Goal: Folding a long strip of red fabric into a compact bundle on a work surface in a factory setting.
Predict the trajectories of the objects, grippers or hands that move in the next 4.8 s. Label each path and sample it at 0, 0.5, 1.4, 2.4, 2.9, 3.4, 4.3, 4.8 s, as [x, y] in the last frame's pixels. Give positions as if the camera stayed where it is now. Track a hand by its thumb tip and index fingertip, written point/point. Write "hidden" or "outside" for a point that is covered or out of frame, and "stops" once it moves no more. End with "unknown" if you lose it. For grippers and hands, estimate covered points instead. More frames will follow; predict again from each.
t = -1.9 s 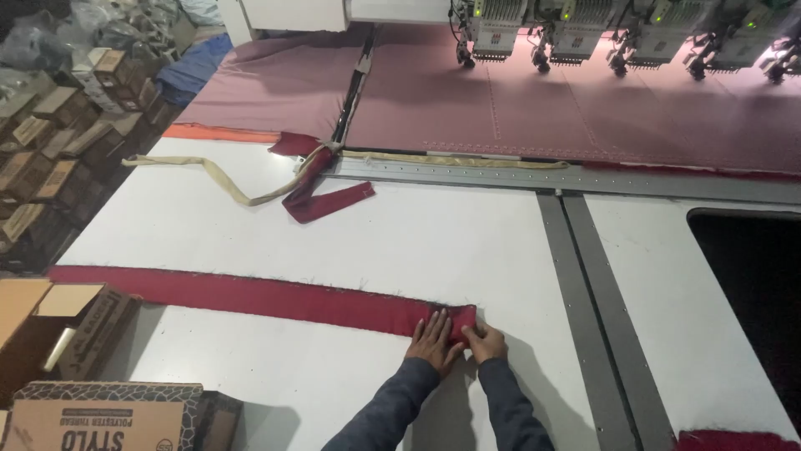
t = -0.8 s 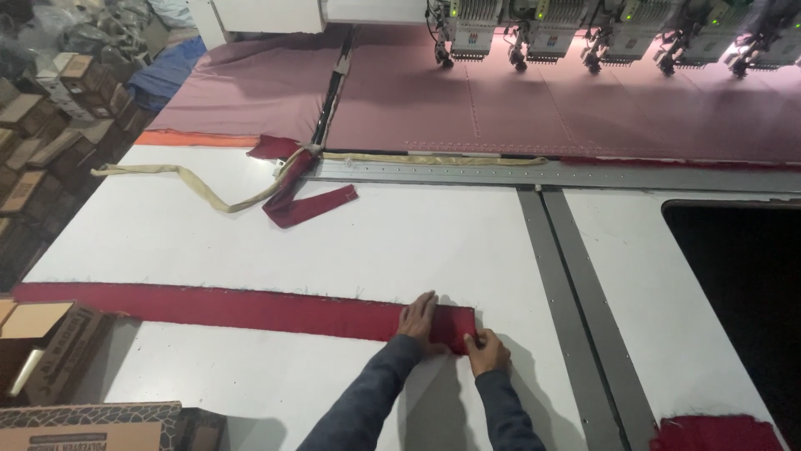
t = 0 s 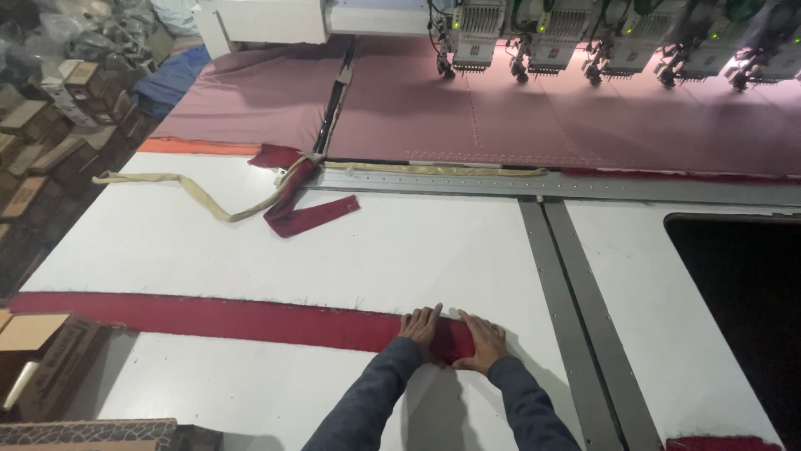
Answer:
left hand: [444, 368]/[440, 303] [449, 348]/[456, 335] [439, 344]/[447, 328] [454, 325]/[452, 334] [440, 323]/[440, 331] [427, 330]/[420, 316] [421, 358]/[434, 327] [452, 364]/[464, 345]
right hand: [450, 368]/[459, 312] [464, 369]/[473, 320] [471, 342]/[474, 353] [460, 360]/[461, 333] [430, 368]/[448, 333] [425, 374]/[442, 339] [448, 341]/[453, 346] [475, 348]/[482, 350]

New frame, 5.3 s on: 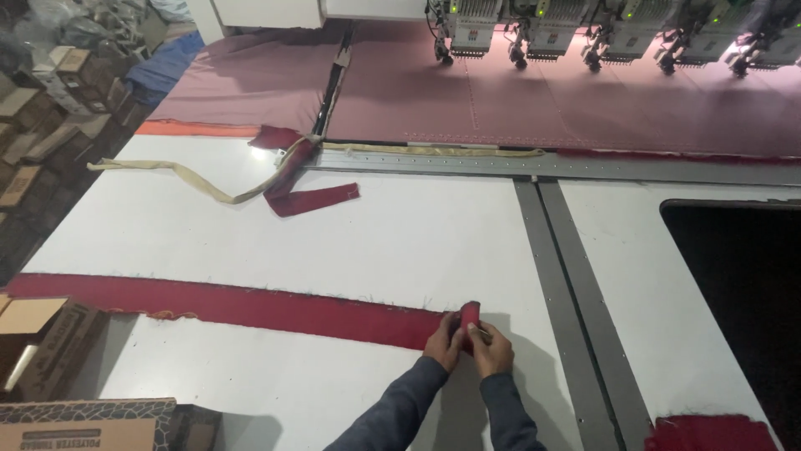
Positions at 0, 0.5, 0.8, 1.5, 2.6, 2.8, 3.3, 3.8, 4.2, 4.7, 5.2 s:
left hand: [463, 329]/[455, 311] [431, 310]/[429, 304] [434, 305]/[436, 300] [436, 323]/[424, 312] [448, 345]/[447, 317] [435, 346]/[447, 317] [435, 337]/[449, 325] [466, 310]/[456, 322] [431, 305]/[434, 310] [441, 314]/[437, 313] [447, 323]/[437, 305]
right hand: [471, 327]/[473, 324] [440, 347]/[460, 308] [438, 336]/[458, 309] [476, 361]/[460, 320] [472, 335]/[479, 315] [462, 331]/[476, 324] [473, 330]/[476, 331] [477, 320]/[463, 317] [436, 344]/[455, 303] [469, 336]/[467, 305] [493, 353]/[468, 315]

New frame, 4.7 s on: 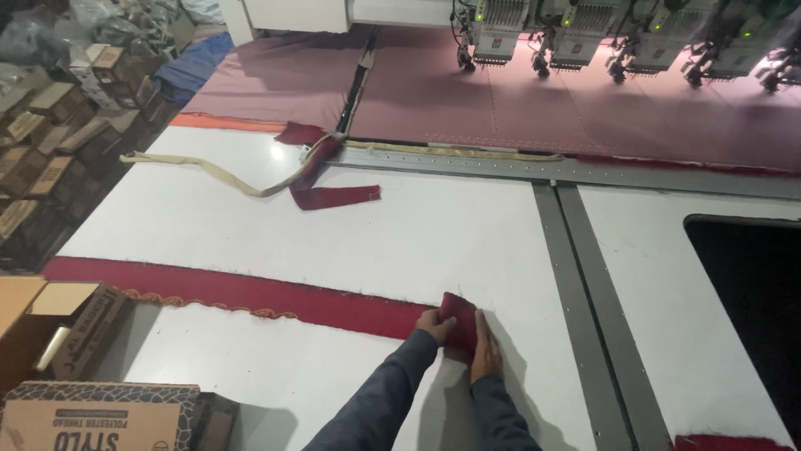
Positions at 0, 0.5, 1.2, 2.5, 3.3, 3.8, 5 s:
left hand: [454, 319]/[450, 318] [459, 329]/[449, 310] [484, 357]/[472, 319] [455, 363]/[462, 299] [461, 353]/[456, 298] [460, 353]/[458, 304] [421, 337]/[411, 300]
right hand: [481, 343]/[480, 311] [505, 361]/[481, 321] [488, 361]/[486, 322] [474, 362]/[480, 307] [481, 356]/[478, 311] [468, 355]/[473, 317] [452, 345]/[452, 314]

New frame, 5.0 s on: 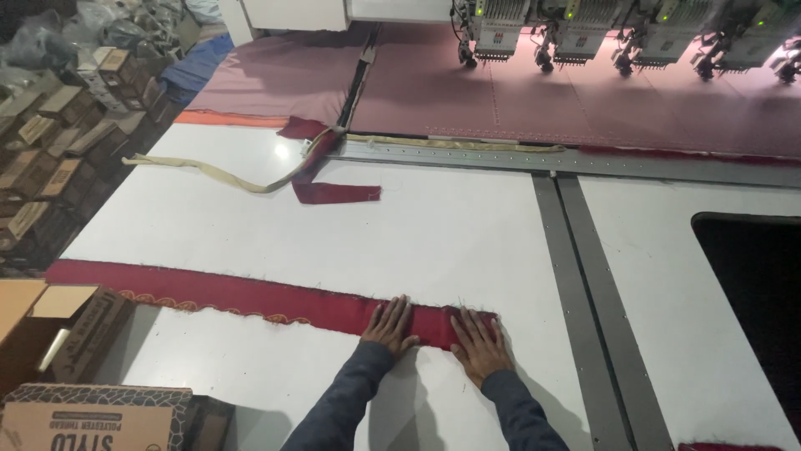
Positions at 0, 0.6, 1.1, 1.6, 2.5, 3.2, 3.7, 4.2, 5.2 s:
left hand: [420, 339]/[410, 302] [463, 353]/[458, 320] [463, 351]/[453, 320] [459, 346]/[456, 319] [470, 334]/[468, 322] [471, 308]/[454, 306] [447, 312]/[448, 315] [441, 319]/[440, 327] [450, 340]/[439, 310]
right hand: [450, 347]/[451, 316] [461, 348]/[453, 318] [483, 333]/[497, 309] [486, 331]/[500, 330] [494, 325]/[505, 323] [480, 304]/[474, 305] [459, 355]/[462, 309] [469, 357]/[449, 313] [445, 348]/[449, 314]

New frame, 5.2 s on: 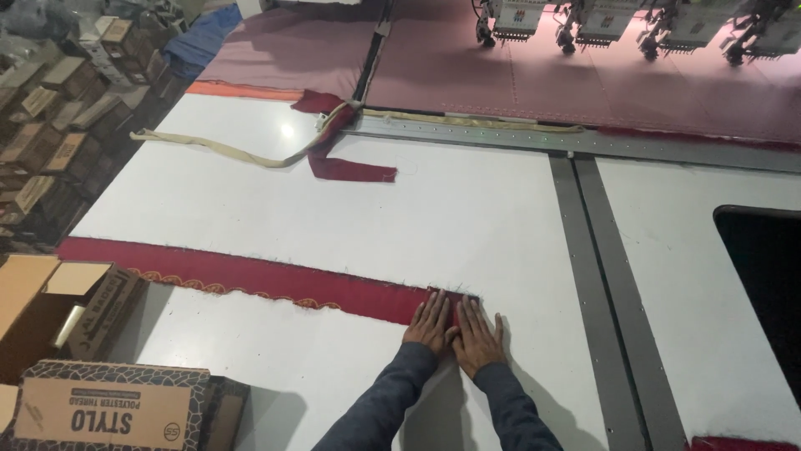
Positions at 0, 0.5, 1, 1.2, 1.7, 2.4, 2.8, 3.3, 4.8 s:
left hand: [459, 327]/[448, 297] [451, 326]/[445, 298] [452, 329]/[446, 302] [452, 329]/[448, 302] [455, 330]/[456, 312] [487, 302]/[475, 304] [476, 304]/[464, 304] [456, 297]/[454, 303] [450, 322]/[452, 291]
right hand: [453, 336]/[459, 302] [457, 329]/[461, 300] [462, 316]/[474, 312] [460, 317]/[472, 316] [479, 316]/[487, 315] [492, 308]/[498, 307] [489, 318]/[486, 304] [476, 337]/[477, 302] [458, 338]/[467, 306]

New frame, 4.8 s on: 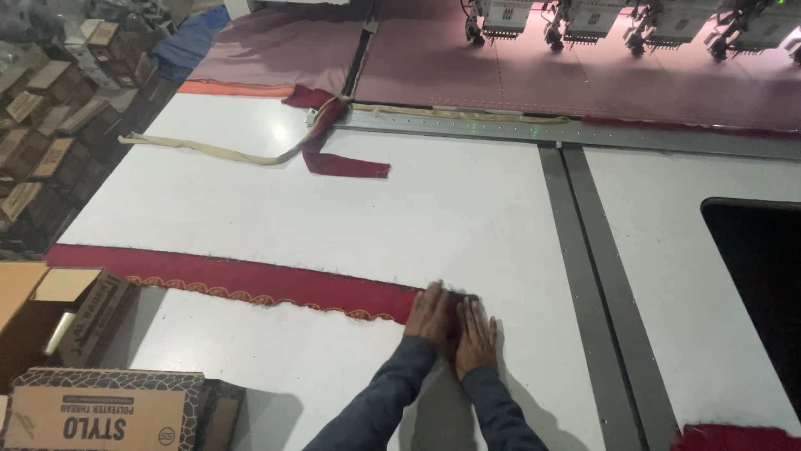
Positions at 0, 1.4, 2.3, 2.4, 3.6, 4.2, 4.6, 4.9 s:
left hand: [445, 319]/[445, 288] [444, 326]/[455, 308] [461, 320]/[443, 296] [461, 317]/[443, 297] [496, 325]/[484, 310] [481, 301]/[470, 298] [454, 296]/[457, 300] [449, 298]/[451, 302]
right hand: [452, 336]/[461, 303] [477, 319]/[484, 315] [498, 328]/[508, 324] [497, 328]/[507, 324] [498, 314]/[508, 311] [485, 315]/[482, 298] [463, 343]/[474, 301] [470, 342]/[467, 304]

